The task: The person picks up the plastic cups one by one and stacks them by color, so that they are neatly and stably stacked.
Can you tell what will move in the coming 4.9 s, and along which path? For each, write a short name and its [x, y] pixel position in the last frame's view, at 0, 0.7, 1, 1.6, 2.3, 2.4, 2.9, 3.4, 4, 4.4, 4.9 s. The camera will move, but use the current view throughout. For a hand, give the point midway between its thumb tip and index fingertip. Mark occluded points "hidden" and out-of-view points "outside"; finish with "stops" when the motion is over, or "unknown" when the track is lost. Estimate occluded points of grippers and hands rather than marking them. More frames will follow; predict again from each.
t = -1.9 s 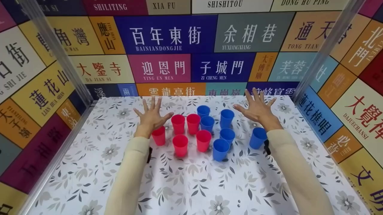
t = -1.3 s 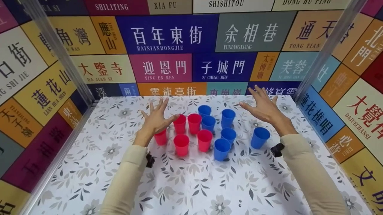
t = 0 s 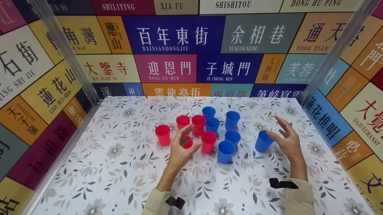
blue plastic cup: [225, 152] [225, 152] [225, 152] [225, 151] [227, 151] [227, 151] [234, 143] [249, 128] [263, 123] [267, 126] [265, 130]
left hand: [201, 131] [222, 144] [225, 148] [228, 145] [230, 145] [231, 145] [239, 137] [255, 121] [269, 115] [272, 119] [270, 124]
right hand: [276, 121] [273, 129] [271, 132] [269, 132] stops

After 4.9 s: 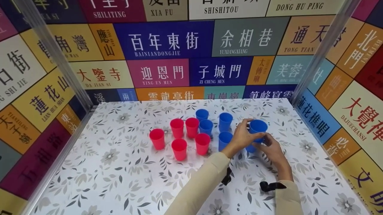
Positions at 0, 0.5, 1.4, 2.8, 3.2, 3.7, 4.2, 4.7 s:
blue plastic cup: [224, 140] [224, 140] [224, 140] [226, 140] [227, 140] [231, 136] [239, 128] [246, 122]
left hand: [262, 123] [259, 125] [236, 123] [230, 134] [231, 135] [235, 130] [243, 122] [251, 116]

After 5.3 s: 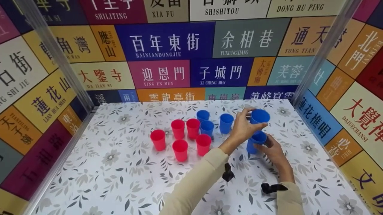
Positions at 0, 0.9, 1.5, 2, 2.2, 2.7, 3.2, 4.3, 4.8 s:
blue plastic cup: [259, 119] [259, 134] stops
left hand: [265, 113] [266, 122] [257, 121] [240, 115] [236, 116] [231, 115] stops

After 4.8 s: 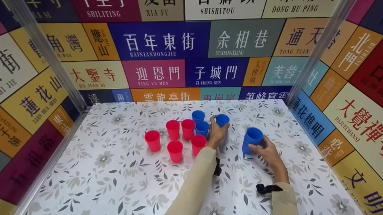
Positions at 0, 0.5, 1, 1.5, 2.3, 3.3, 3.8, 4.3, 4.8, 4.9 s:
blue plastic cup: [222, 121] [225, 123] [232, 122] [241, 118] [257, 121] [256, 132] stops
left hand: [225, 117] [229, 118] [236, 115] [245, 109] [261, 112] [253, 116] [235, 108] [211, 101] [200, 103] [198, 103]

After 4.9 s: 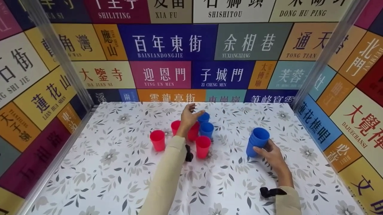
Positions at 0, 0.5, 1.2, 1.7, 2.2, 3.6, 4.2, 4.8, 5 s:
blue plastic cup: [204, 118] [204, 118] [204, 118] [203, 118] [203, 117] [206, 113] [216, 109] [231, 110] [238, 112]
left hand: [204, 105] [205, 107] [206, 110] [205, 112] [206, 114] [210, 107] [220, 102] [236, 103] [242, 104]

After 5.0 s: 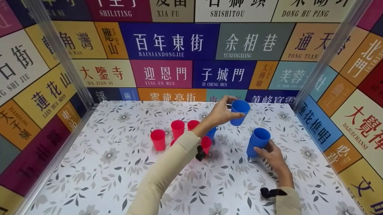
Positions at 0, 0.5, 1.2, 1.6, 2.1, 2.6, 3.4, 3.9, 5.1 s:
blue plastic cup: [239, 112] [257, 117] [268, 126] [268, 126] [263, 132] stops
left hand: [244, 104] [262, 110] [274, 119] [274, 118] [267, 118] [243, 113] [215, 116] [213, 120] [217, 120]

